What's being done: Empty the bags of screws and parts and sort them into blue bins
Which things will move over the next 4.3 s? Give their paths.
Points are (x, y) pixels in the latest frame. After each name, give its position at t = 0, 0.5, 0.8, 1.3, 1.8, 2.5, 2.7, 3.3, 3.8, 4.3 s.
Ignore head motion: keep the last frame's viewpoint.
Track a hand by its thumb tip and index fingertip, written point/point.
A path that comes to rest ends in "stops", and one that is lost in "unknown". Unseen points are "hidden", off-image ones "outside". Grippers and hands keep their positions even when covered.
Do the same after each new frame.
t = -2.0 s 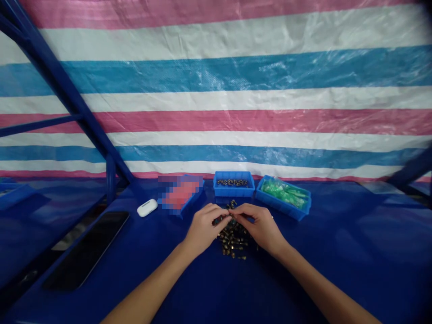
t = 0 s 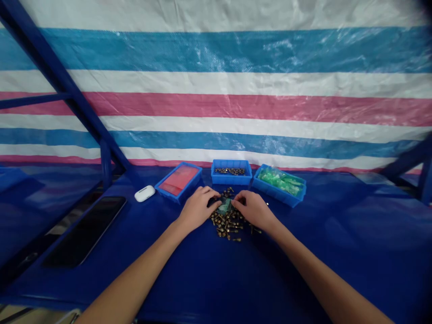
small clear green plastic bag: (225, 206) (229, 194) (274, 167) (286, 175) (283, 173) hidden hidden hidden hidden hidden
pile of brass and black screws: (229, 223) (229, 223) (229, 223) (229, 223) (229, 223) (236, 221) (236, 222) (236, 215) (233, 210) (236, 213)
left hand: (220, 202)/(221, 198) (220, 198)/(221, 199) (220, 198)/(221, 199) (220, 199)/(222, 199) (223, 200)/(223, 195) (229, 249)/(234, 193) (231, 252)/(235, 192) (246, 239)/(242, 188) (245, 233)/(234, 186) (247, 235)/(237, 186)
right hand: (234, 200)/(235, 205) (239, 193)/(239, 195) (282, 170)/(284, 171) (298, 174)/(299, 175) (292, 173)/(292, 170) (250, 205)/(246, 207) (245, 195)/(240, 193) (246, 185)/(232, 183) (236, 189)/(229, 184) (250, 185)/(234, 181)

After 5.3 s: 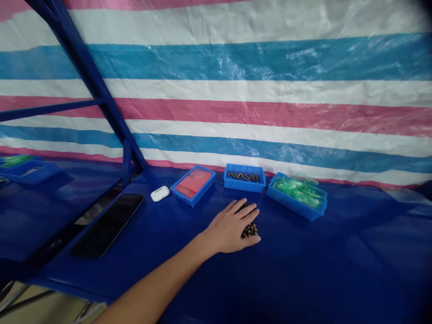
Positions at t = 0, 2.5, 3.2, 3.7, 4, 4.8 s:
pile of brass and black screws: (248, 229) (247, 229) (240, 221) stops
left hand: (262, 242)/(262, 211) (263, 245)/(260, 210) (213, 187)/(212, 189) (219, 189)/(215, 190) (218, 189)/(214, 188) (222, 188)/(228, 184)

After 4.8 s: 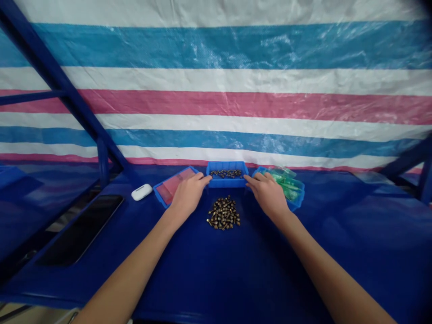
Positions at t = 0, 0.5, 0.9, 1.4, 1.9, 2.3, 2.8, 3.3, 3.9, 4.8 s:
left hand: (205, 183)/(212, 178) (202, 186)/(210, 180) (208, 186)/(214, 176) (241, 226)/(236, 194) (238, 224)/(234, 194) (223, 200)/(227, 192) (217, 197)/(221, 194) (218, 197)/(221, 195) (218, 195)/(221, 190) (218, 194)/(220, 200)
right hand: (249, 184)/(244, 176) (249, 183)/(244, 179) (248, 185)/(244, 175) (237, 201)/(233, 200) (238, 204)/(233, 205) (240, 179)/(233, 171) (235, 203)/(229, 202) (239, 184)/(232, 175) (234, 203)/(231, 202) (236, 207)/(233, 209)

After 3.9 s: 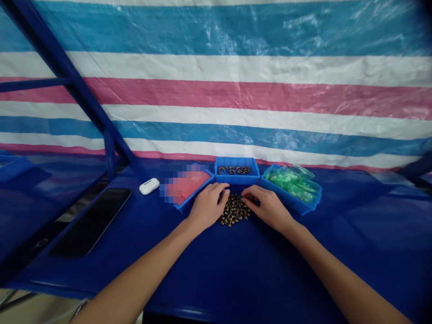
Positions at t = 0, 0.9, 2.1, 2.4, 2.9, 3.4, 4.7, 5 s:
left hand: (228, 191)/(230, 186) (229, 190)/(229, 196) (228, 189)/(230, 193) (228, 188)/(231, 192) (227, 189)/(231, 192) (228, 188)/(230, 192) stops
right hand: (244, 199)/(241, 198) (247, 204)/(244, 206) (247, 198)/(244, 196) (248, 179)/(247, 169) (245, 203)/(239, 202) (244, 197)/(239, 195) (249, 201)/(243, 198) (244, 191)/(239, 187)

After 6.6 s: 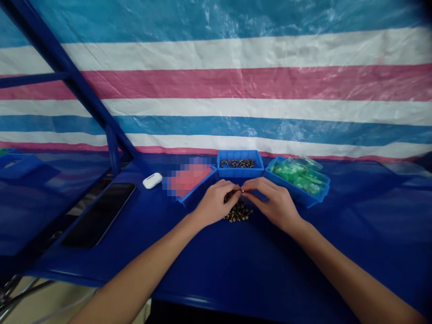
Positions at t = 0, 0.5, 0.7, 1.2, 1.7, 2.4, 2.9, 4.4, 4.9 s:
left hand: (240, 193)/(243, 194) (240, 194)/(242, 195) (240, 194)/(241, 194) (234, 190)/(239, 187) (228, 188)/(233, 186) (230, 187)/(234, 184) (239, 190)/(241, 188) (229, 182)/(232, 181) (230, 184)/(233, 185)
right hand: (248, 194)/(243, 192) (247, 193)/(240, 193) (247, 192)/(241, 191) (245, 195)/(242, 195) (244, 185)/(238, 181) (243, 195)/(240, 195) (246, 191)/(246, 188) (245, 184)/(247, 187) (243, 189)/(240, 188)

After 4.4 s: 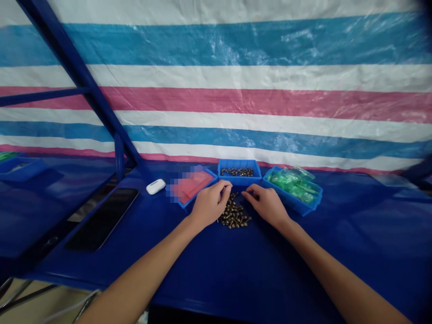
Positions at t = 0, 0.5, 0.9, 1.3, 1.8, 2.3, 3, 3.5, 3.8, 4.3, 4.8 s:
left hand: (229, 188)/(232, 187) (230, 191)/(232, 191) (236, 195)/(239, 198) (237, 196)/(240, 197) (236, 197)/(238, 198) (225, 185)/(230, 179) (229, 190)/(231, 182) (228, 190)/(231, 182) (230, 191)/(234, 185) (237, 195)/(239, 197) (234, 191)/(237, 193)
right hand: (244, 191)/(245, 194) (242, 196)/(239, 195) (242, 199)/(236, 193) (243, 199)/(237, 195) (242, 201)/(236, 199) (241, 193)/(237, 189) (251, 180)/(246, 172) (239, 195)/(233, 197) (246, 196)/(241, 195) (242, 198)/(239, 195) (241, 197)/(235, 194)

